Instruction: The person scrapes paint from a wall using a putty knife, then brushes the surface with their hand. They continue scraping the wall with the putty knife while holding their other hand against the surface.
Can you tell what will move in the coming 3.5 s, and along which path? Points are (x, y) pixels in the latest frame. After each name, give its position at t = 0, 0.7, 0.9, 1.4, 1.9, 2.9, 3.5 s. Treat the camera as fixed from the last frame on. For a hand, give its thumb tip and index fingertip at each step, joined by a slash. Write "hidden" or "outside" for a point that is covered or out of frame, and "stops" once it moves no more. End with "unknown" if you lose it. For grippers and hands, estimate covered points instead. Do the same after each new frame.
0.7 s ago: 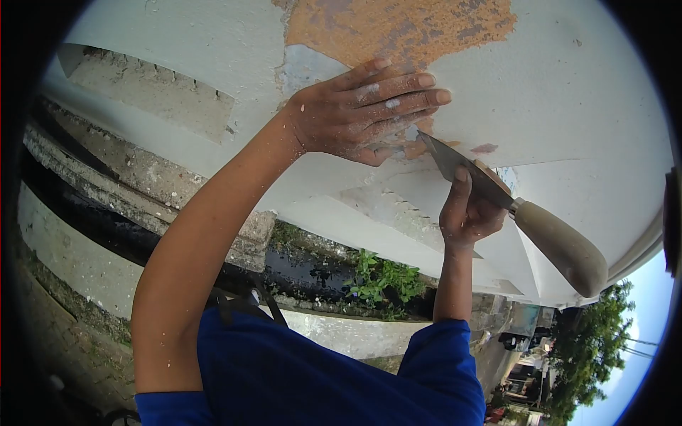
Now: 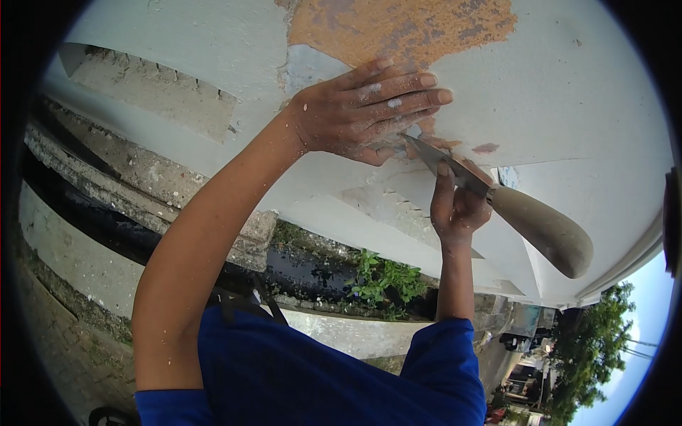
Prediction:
putty knife with wooden handle: (492, 195) (467, 194) (466, 190) (511, 207) (506, 182) (513, 179) (516, 189)
left hand: (399, 158)/(425, 117) (399, 163)/(428, 120) (399, 162)/(428, 118) (400, 160)/(429, 119) (398, 157)/(424, 118) (397, 143)/(424, 109) (384, 105)/(424, 87)
right hand: (445, 169)/(462, 159) (442, 167)/(457, 158) (437, 169)/(450, 157) (446, 168)/(461, 158) (451, 165)/(472, 154) (458, 160)/(473, 150) (447, 162)/(464, 150)

